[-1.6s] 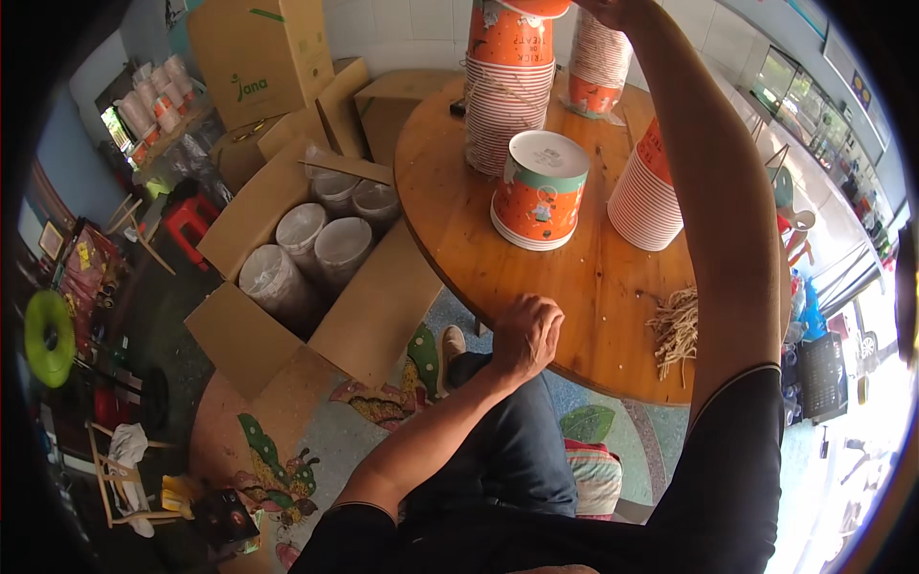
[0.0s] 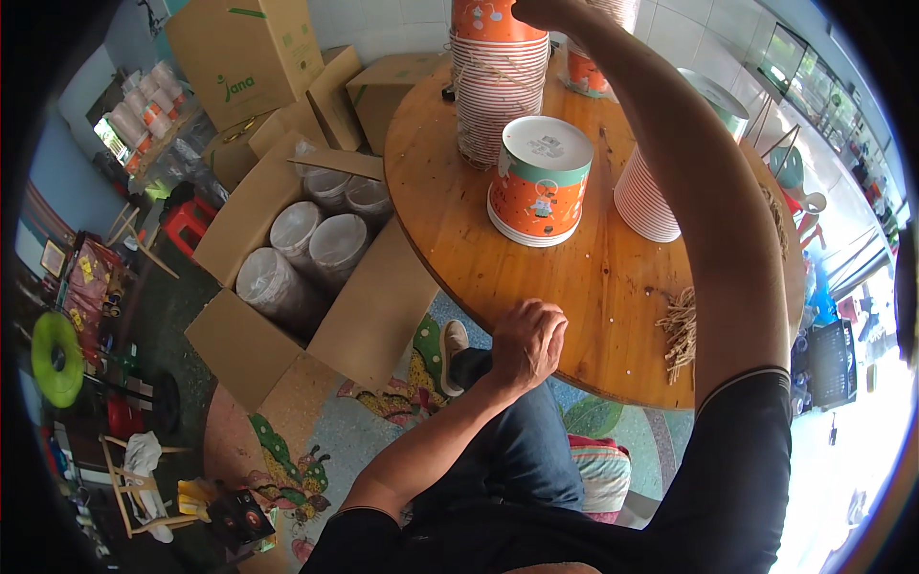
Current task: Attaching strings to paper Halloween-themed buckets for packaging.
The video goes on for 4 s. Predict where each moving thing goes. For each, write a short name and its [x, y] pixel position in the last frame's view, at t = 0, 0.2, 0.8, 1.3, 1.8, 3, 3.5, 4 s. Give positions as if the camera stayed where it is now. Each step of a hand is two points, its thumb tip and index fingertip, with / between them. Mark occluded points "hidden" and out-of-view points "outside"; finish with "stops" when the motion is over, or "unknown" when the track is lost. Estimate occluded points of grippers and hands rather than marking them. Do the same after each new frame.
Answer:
orange Halloween paper bucket: [541, 178] [541, 178] [546, 193] [588, 214] [791, 239] [529, 495] [533, 493] [518, 495]
short stack of orange paper buckets: [533, 234] [533, 234] [506, 234] [519, 246] [524, 200] [529, 236] stops
piece of twine string: hidden hidden hidden hidden hidden [737, 341] [737, 364] [680, 473]
left hand: [556, 323]/[554, 320] [560, 324]/[559, 319] [500, 227]/[501, 222] [513, 230]/[515, 227] [475, 221]/[481, 212] [513, 558]/[535, 551] [529, 554]/[539, 547] [507, 520]/[505, 504]
right hand: [504, 5]/outside [507, 43]/[513, 35] [586, 174]/[593, 168] [653, 206]/[650, 205] [857, 291]/[845, 275] [741, 365]/[751, 359] [749, 360]/[753, 362] [616, 507]/[613, 494]

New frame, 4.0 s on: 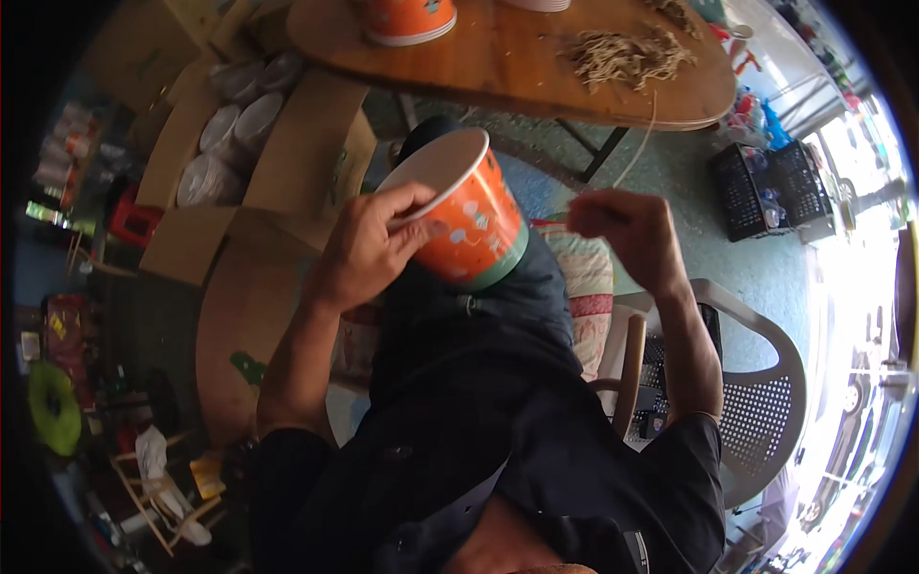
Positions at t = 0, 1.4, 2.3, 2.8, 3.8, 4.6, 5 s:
orange Halloween paper bucket: [459, 212] [469, 271] [471, 276] [471, 276] [472, 281] [463, 263] [464, 263]
piece of twine string: [640, 148] [533, 256] [539, 264] [539, 264] [489, 237] [489, 252] [485, 257]
left hand: [448, 225]/[441, 210] [444, 238]/[454, 231] [448, 243]/[459, 233] [455, 253]/[465, 230] [478, 242]/[480, 233] [459, 259]/[458, 213] [468, 264]/[465, 216]
right hand: [587, 213]/[577, 199] [520, 199]/[514, 207] [519, 207]/[512, 216] [518, 209]/[512, 215] [504, 238]/[500, 233] [503, 262]/[511, 256] [498, 265]/[505, 257]

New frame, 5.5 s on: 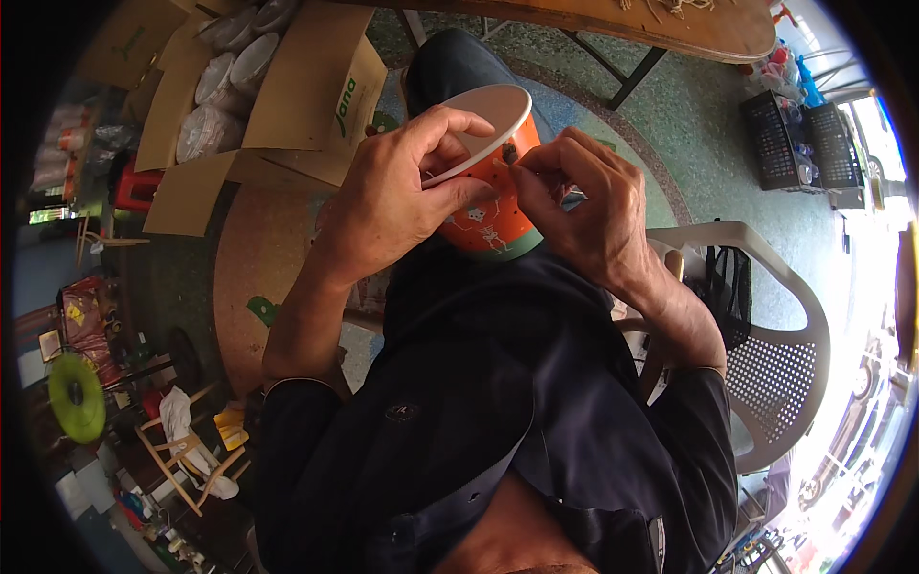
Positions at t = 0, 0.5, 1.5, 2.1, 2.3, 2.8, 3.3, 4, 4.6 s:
orange Halloween paper bucket: [485, 179] [487, 180] [483, 184] [483, 186] [484, 185] [477, 188] [488, 204] [494, 197] [504, 195]
piece of twine string: [510, 165] [510, 165] [503, 172] [497, 183] [522, 173] [479, 173] [524, 155] [516, 141] [555, 177]
left hand: [494, 186]/[489, 130] [489, 187]/[489, 134] [489, 165]/[508, 157] [489, 170]/[500, 170] [479, 167]/[491, 169] [471, 146]/[475, 157] [520, 172]/[519, 134] [507, 164]/[512, 168] [545, 200]/[548, 196]
right hand: [521, 177]/[533, 171] [519, 178]/[534, 173] [518, 184]/[523, 174] [519, 183]/[526, 174] [544, 150]/[531, 123] [505, 199]/[513, 173] [520, 167]/[511, 163] [545, 143]/[530, 152] [577, 168]/[575, 180]

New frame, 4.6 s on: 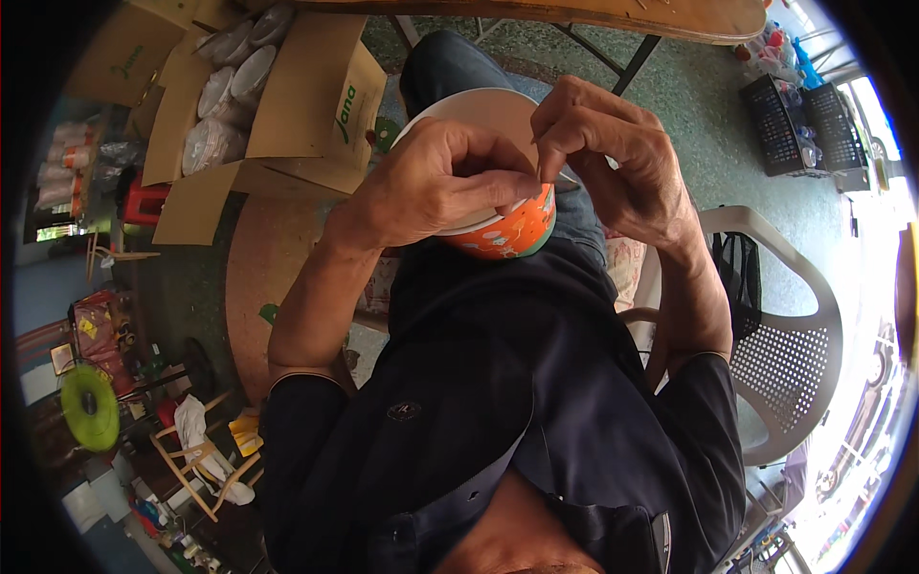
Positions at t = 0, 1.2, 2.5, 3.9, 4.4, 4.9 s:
piece of twine string: [538, 165] [516, 169] [538, 142] [543, 148] [524, 133] [518, 146]
left hand: [531, 188]/[536, 185] [496, 144]/[498, 121] [495, 138]/[499, 113] [524, 170]/[534, 168] [506, 133]/[513, 131] [490, 131]/[495, 124]
right hand: [561, 154]/[556, 165] [540, 188]/[544, 180] [564, 151]/[559, 109] [582, 131]/[563, 138] [535, 177]/[536, 154] [549, 156]/[554, 146]

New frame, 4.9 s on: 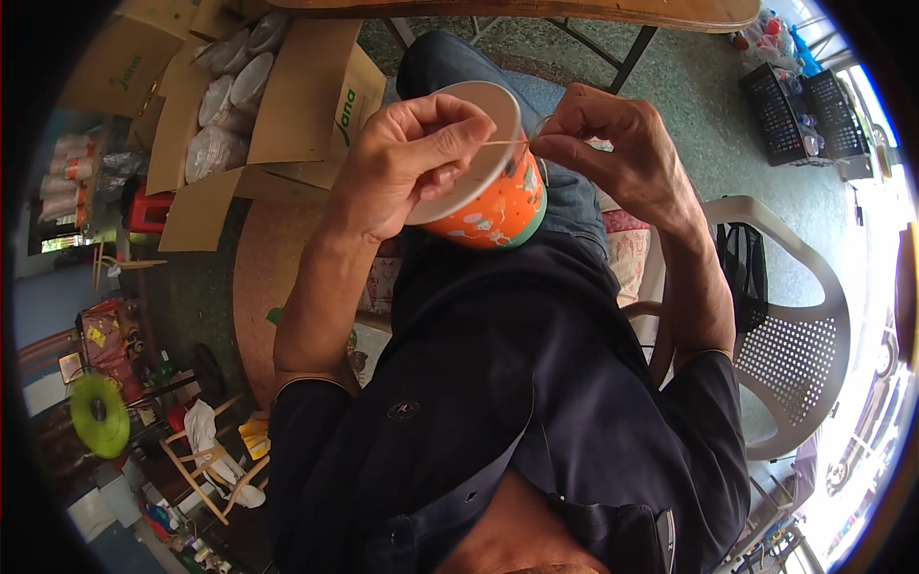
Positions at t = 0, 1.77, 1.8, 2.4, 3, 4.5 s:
piece of twine string: [510, 142] [511, 139] [511, 139] [511, 143] [503, 148] [538, 164]
left hand: [481, 128]/[486, 121] [498, 136]/[489, 124] [499, 137]/[488, 124] [493, 138]/[496, 123] [490, 135]/[498, 147] [536, 172]/[529, 160]
right hand: [541, 151]/[546, 140] [524, 148]/[527, 154] [525, 148]/[529, 153] [525, 155]/[524, 144] [519, 162]/[515, 147] [554, 158]/[555, 162]

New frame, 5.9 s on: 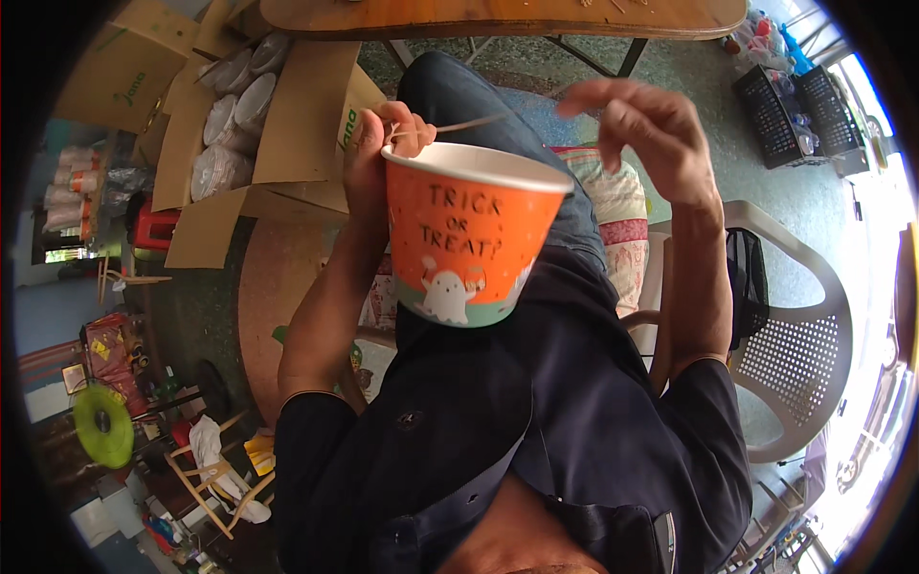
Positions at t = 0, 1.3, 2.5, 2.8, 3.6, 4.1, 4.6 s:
orange Halloween paper bucket: [467, 230] [435, 213] [445, 231] stops
piece of twine string: [452, 128] [488, 142] [477, 116] [459, 106] [514, 110] [493, 143] [504, 155]
left hand: [355, 107]/[410, 122] [462, 182]/[446, 147] [476, 154]/[471, 127] [467, 133]/[463, 130] [460, 130]/[471, 132] [469, 145]/[473, 145] [461, 164]/[453, 151]
right hand: [611, 104]/[576, 97] [522, 143]/[457, 104] [536, 131]/[457, 58] [518, 121]/[448, 65] [591, 74]/[568, 62] [491, 149]/[473, 115] [538, 132]/[534, 141]

